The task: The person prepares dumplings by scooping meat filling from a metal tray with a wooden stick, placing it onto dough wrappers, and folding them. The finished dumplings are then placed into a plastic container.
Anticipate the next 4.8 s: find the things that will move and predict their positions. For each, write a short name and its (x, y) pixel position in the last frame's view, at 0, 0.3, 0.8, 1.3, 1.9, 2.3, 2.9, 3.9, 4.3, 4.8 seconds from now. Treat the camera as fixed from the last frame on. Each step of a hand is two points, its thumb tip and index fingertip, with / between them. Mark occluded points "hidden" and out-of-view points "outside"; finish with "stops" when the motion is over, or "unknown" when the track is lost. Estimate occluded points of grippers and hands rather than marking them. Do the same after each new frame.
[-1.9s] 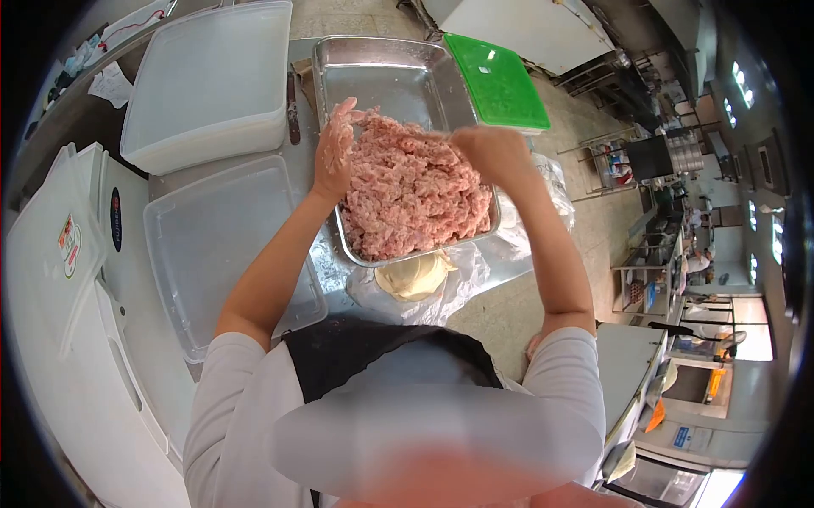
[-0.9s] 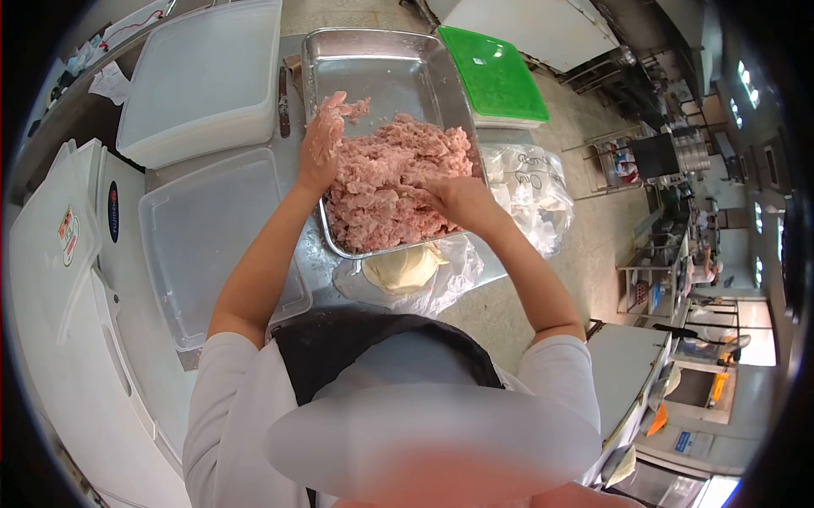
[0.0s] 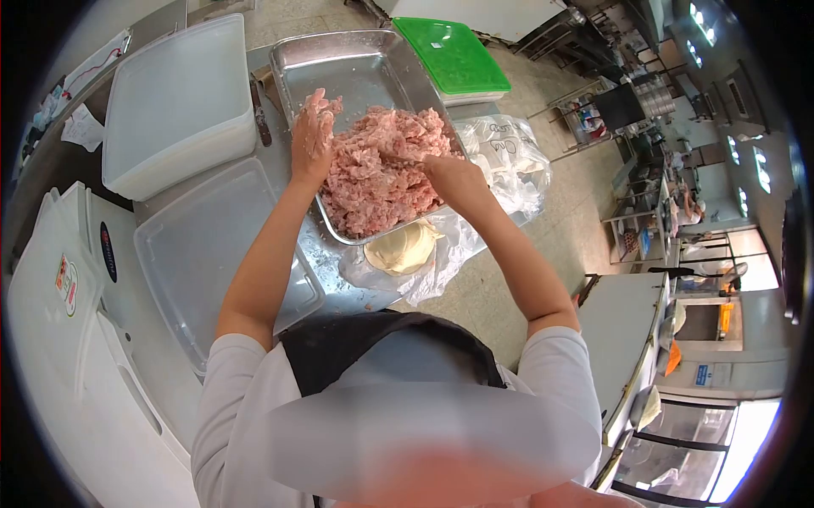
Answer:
wooden stick: (404, 161) (434, 167) (417, 159) (455, 167) (429, 176) (438, 144) (428, 170) (470, 123) (427, 120) (432, 179)
right hand: (435, 172)/(435, 172) (468, 172)/(476, 177) (444, 175)/(448, 176) (482, 176)/(489, 176) (455, 183)/(467, 186) (455, 152)/(457, 156) (440, 179)/(441, 181) (497, 131)/(504, 137) (437, 123)/(440, 128) (441, 185)/(443, 180)

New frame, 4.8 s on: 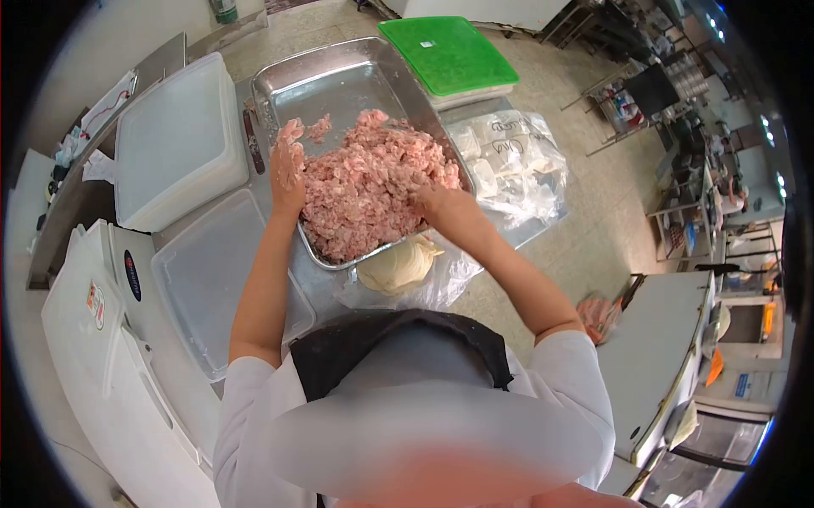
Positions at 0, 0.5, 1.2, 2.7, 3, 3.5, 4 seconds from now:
wooden stick: (413, 197) (419, 179) (431, 93) (353, 119) (336, 134) (332, 128) (327, 120)
left hand: (298, 146)/(293, 122) (323, 195)/(310, 167) (322, 197)/(290, 185) (318, 201)/(282, 190) (317, 201)/(281, 189) (319, 201)/(284, 185) (323, 201)/(287, 183)
right hand: (424, 203)/(426, 197) (433, 190)/(434, 190) (453, 86)/(451, 90) (375, 107)/(376, 107) (359, 126)/(360, 128) (368, 124)/(369, 123) (354, 97)/(359, 96)

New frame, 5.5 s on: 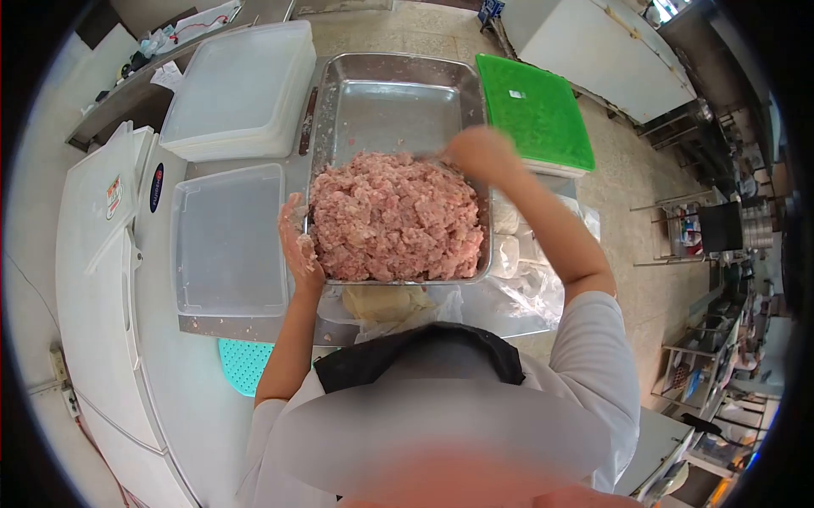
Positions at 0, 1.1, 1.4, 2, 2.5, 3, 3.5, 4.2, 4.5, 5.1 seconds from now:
wooden stick: (430, 157) (367, 157) (404, 163) (484, 153) (453, 213) (498, 190) (486, 173) (432, 192) (389, 195) (481, 214)
left hand: (305, 238)/(295, 198) (303, 233)/(302, 197) (302, 228)/(301, 199) (302, 224)/(304, 197) (310, 223)/(308, 194) (317, 216)/(307, 194) (314, 217)/(307, 193) (310, 235)/(294, 199) (308, 236)/(295, 195) (338, 235)/(321, 198)
right hand: (456, 166)/(462, 171) (398, 150)/(403, 152) (430, 159)/(439, 160) (512, 163)/(519, 168) (490, 211)/(496, 212) (533, 187)/(534, 189) (525, 182)/(527, 186) (450, 195)/(459, 196) (437, 200)/(442, 199) (487, 242)/(483, 244)

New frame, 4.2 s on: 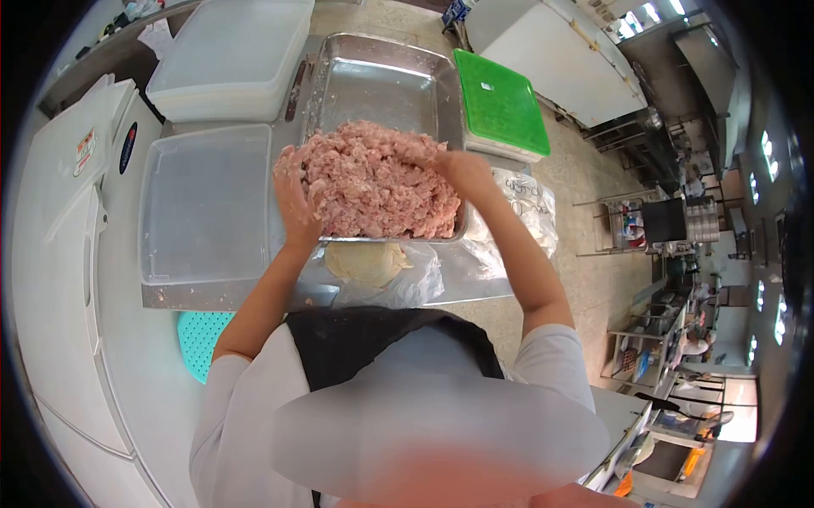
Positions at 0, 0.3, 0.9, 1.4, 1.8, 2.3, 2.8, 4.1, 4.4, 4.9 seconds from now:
wooden stick: (420, 160) (393, 154) (463, 180) (427, 176) (435, 167) (441, 187) (461, 201) (469, 188) (463, 194) (462, 185)
left hand: (321, 181)/(303, 149) (320, 181)/(305, 145) (343, 186)/(326, 152) (353, 188)/(328, 151) (347, 197)/(332, 166) (362, 263)/(353, 241) (394, 272)/(399, 252) (424, 272)/(435, 262) (430, 264)/(439, 254) (434, 262)/(441, 252)
right hand: (437, 163)/(443, 166) (438, 159)/(440, 160) (469, 203)/(464, 207) (451, 196)/(456, 188) (454, 198)/(458, 187) (467, 216)/(464, 202) (488, 223)/(482, 214) (482, 187)/(485, 180) (473, 191)/(475, 188) (462, 195)/(463, 182)

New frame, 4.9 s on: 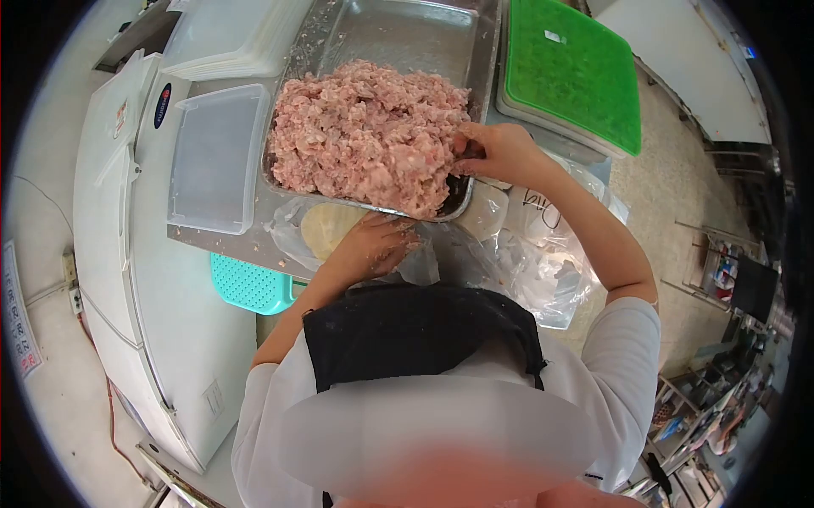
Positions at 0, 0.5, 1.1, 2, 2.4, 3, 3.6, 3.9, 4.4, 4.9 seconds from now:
wooden stick: (463, 152) (450, 103) (458, 98) (429, 184) (397, 186) (395, 163) (394, 110) (448, 113) (435, 115) (458, 115)
round dough wrapper: hidden hidden (353, 243) (261, 178) (265, 176) (258, 178) (255, 176) (259, 177) (251, 192) (280, 219)
left hand: (404, 249)/(413, 238) (393, 245)/(406, 232) (347, 240)/(360, 230) (248, 174)/(256, 159) (253, 172)/(257, 154) (245, 169)/(253, 158) (243, 168)/(252, 156) (247, 172)/(249, 154) (244, 194)/(250, 178) (268, 216)/(278, 202)
right hand: (458, 167)/(467, 149) (470, 108)/(473, 100) (473, 105)/(482, 108) (439, 193)/(451, 189) (397, 187)/(408, 184) (383, 168)/(394, 170) (421, 123)/(448, 132) (443, 110)/(461, 120) (445, 124)/(449, 133) (466, 120)/(475, 126)

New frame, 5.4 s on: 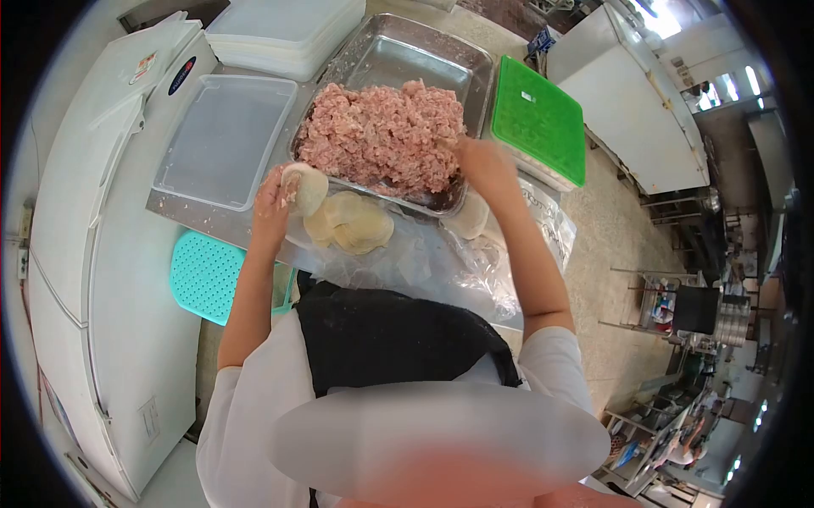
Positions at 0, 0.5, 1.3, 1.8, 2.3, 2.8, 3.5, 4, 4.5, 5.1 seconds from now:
wooden stick: (452, 145) (394, 185) (364, 164) (382, 145) (390, 90) (394, 78) (427, 137) (391, 129) (390, 114) (403, 150)
round dough wrapper: (307, 188) (282, 155) (282, 149) (282, 149) (271, 137) (251, 140) (278, 151) (287, 163) (282, 172) (319, 164)
left hand: (289, 180)/(294, 169) (276, 146)/(282, 140) (276, 142)/(287, 137) (278, 143)/(285, 137) (265, 138)/(273, 130) (248, 142)/(252, 136) (272, 154)/(279, 145) (283, 169)/(292, 157) (276, 173)/(285, 163) (312, 162)/(322, 148)
right hand: (460, 147)/(466, 153) (406, 187)/(414, 188) (355, 160)/(366, 166) (379, 144)/(385, 138) (404, 115)/(411, 124) (415, 84)/(429, 97) (440, 141)/(446, 149) (420, 140)/(425, 146) (418, 124)/(428, 129) (413, 156)/(417, 160)

